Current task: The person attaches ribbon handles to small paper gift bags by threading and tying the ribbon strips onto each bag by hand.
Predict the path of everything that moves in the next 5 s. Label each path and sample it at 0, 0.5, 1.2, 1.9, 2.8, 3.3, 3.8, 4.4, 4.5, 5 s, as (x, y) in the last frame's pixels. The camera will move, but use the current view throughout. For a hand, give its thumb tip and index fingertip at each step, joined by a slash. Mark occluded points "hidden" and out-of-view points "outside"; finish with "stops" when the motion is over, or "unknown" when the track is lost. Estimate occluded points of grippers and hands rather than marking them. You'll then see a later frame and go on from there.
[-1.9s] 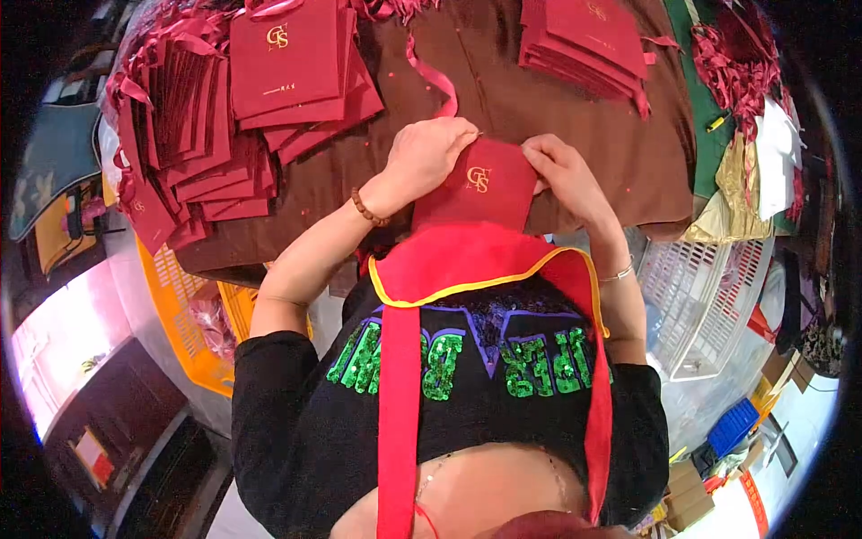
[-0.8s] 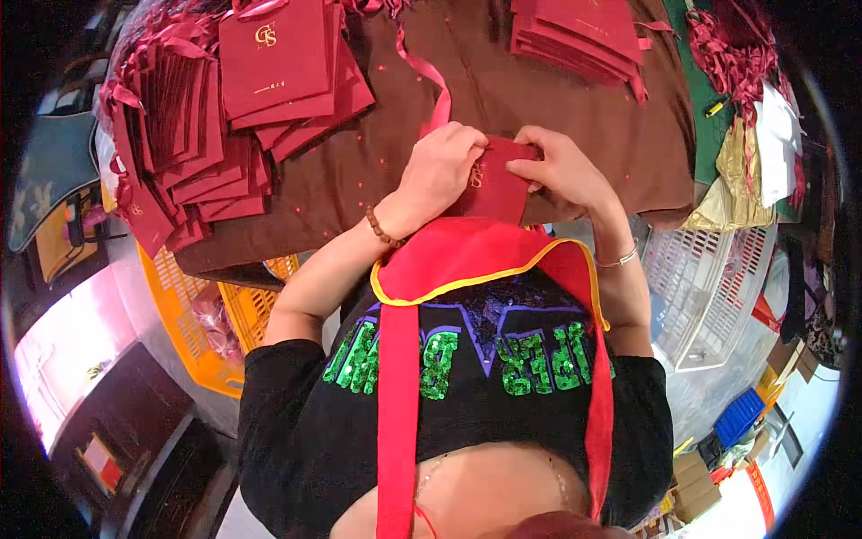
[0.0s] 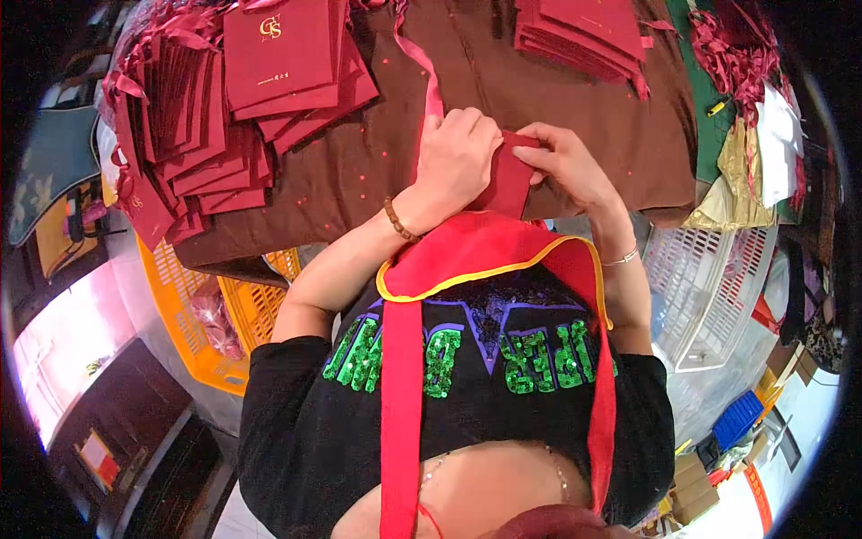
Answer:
burgundy paper gift bag: (490, 179) (492, 183) (484, 180) (486, 183) (468, 177) (461, 184) (458, 184) (471, 165) (481, 164) (484, 168)
pink satin ribbon: (431, 78) (443, 76) (449, 84) (449, 90) (438, 96) (403, 83) (400, 84) (476, 166) (467, 165) (419, 134)
left hand: (495, 141)/(491, 137) (501, 150)/(499, 145) (492, 152)/(493, 143) (494, 147)/(499, 133) (506, 151)/(504, 134) (493, 139)/(482, 131) (507, 118)/(497, 121) (436, 188)/(443, 167) (408, 185)/(418, 168) (343, 156)/(351, 142)
right hand: (517, 151)/(508, 146) (522, 157)/(514, 154) (513, 158)/(507, 151) (512, 157)/(505, 144) (522, 159)/(524, 145) (514, 164)/(512, 147) (512, 166)/(511, 155) (513, 154)/(510, 145) (527, 153)/(524, 144) (541, 128)/(540, 100)

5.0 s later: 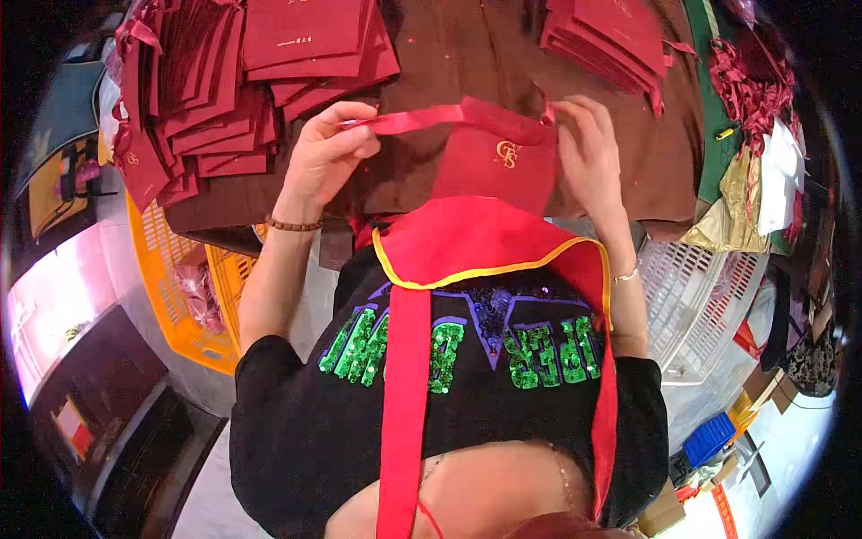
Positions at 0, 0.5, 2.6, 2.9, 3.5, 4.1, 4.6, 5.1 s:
burgundy paper gift bag: (496, 159) (491, 163) (501, 176) (502, 178) (493, 174) (479, 179) (481, 173) (491, 174)
pink satin ribbon: (438, 116) (476, 150) (520, 166) (520, 166) (501, 145) (457, 163) (480, 151) (493, 170)
left hand: (357, 128)/(367, 115) (449, 129)/(457, 118) (490, 121)/(485, 121) (490, 126)/(485, 124) (486, 102)/(482, 100) (482, 139)/(477, 146) (505, 77)/(500, 83) (540, 93)/(522, 105)
right hand: (557, 128)/(560, 100) (511, 121)/(516, 108) (517, 128)/(499, 121) (518, 129)/(498, 122) (511, 133)/(506, 124) (502, 147)/(499, 132) (496, 156)/(492, 142) (531, 179)/(532, 148)

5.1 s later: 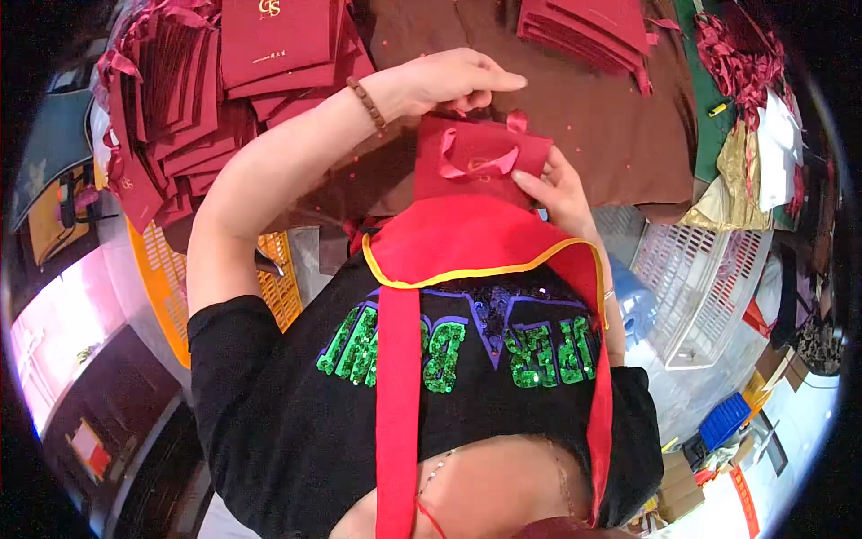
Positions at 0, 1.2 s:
burgundy paper gift bag: (478, 170) (513, 177)
pink satin ribbon: (480, 166) (588, 121)
left hand: (520, 83)/(504, 97) (499, 81)/(498, 55)
right hand: (519, 172)/(518, 140) (551, 144)/(544, 125)

